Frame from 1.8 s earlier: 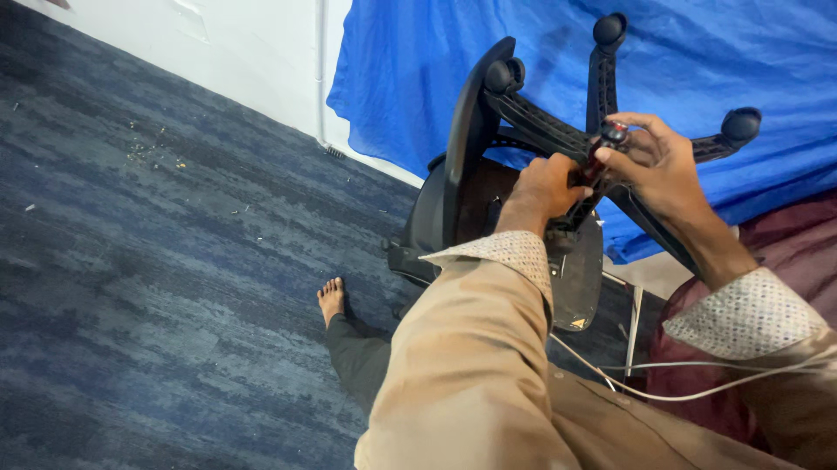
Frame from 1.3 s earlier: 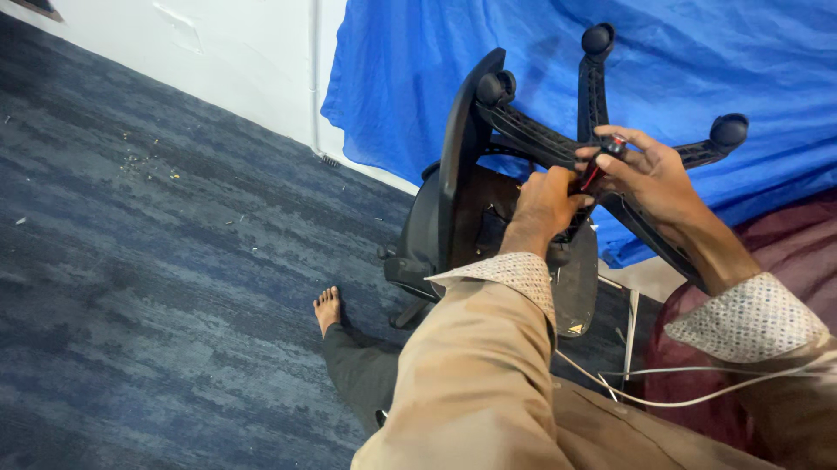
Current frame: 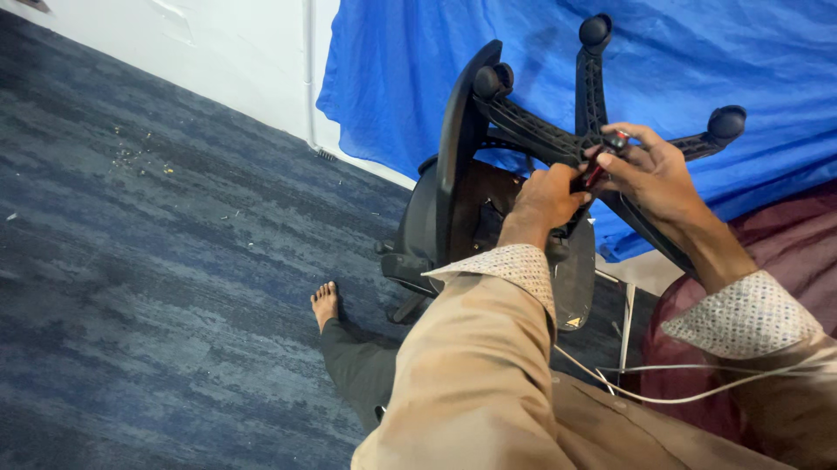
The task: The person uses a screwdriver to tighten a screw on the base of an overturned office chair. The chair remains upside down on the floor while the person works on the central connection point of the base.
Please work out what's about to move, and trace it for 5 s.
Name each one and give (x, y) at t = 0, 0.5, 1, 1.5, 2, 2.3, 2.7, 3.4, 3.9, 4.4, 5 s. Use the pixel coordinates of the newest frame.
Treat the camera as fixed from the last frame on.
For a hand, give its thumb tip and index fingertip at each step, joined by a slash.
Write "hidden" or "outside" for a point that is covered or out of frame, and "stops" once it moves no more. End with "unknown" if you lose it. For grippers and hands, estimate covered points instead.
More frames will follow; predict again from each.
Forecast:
right hand: (606, 158)/(608, 131) (613, 158)/(610, 130) (593, 149)/(589, 140) (592, 157)/(603, 136) (585, 160)/(600, 141) (603, 161)/(597, 144) (599, 156)/(598, 136) (605, 164)/(601, 134) (607, 160)/(599, 128) stops

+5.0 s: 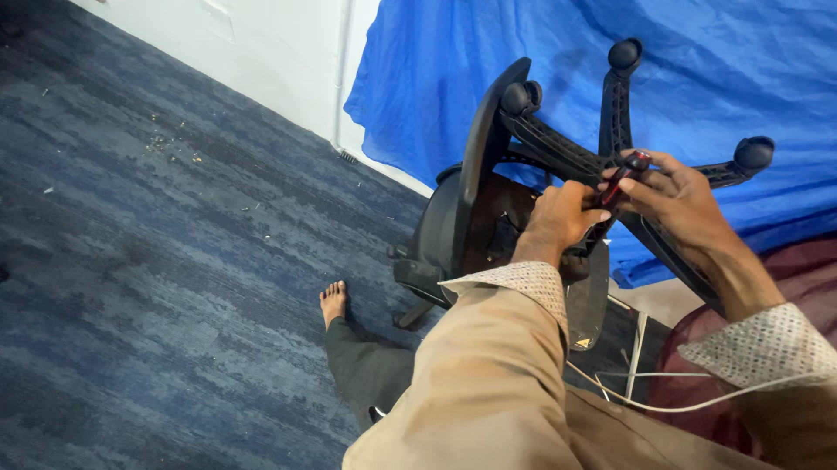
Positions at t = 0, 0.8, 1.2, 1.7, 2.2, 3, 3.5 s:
left hand: (614, 213)/(601, 193) (618, 223)/(593, 199) (619, 229)/(594, 203) (619, 232)/(590, 205) (617, 229)/(593, 205) (620, 211)/(602, 193) (618, 220)/(593, 199)
right hand: (629, 182)/(628, 155) (620, 184)/(629, 174) (622, 183)/(638, 170) (622, 185)/(635, 170) (626, 184)/(633, 168) (618, 176)/(630, 155) (615, 187)/(630, 160)

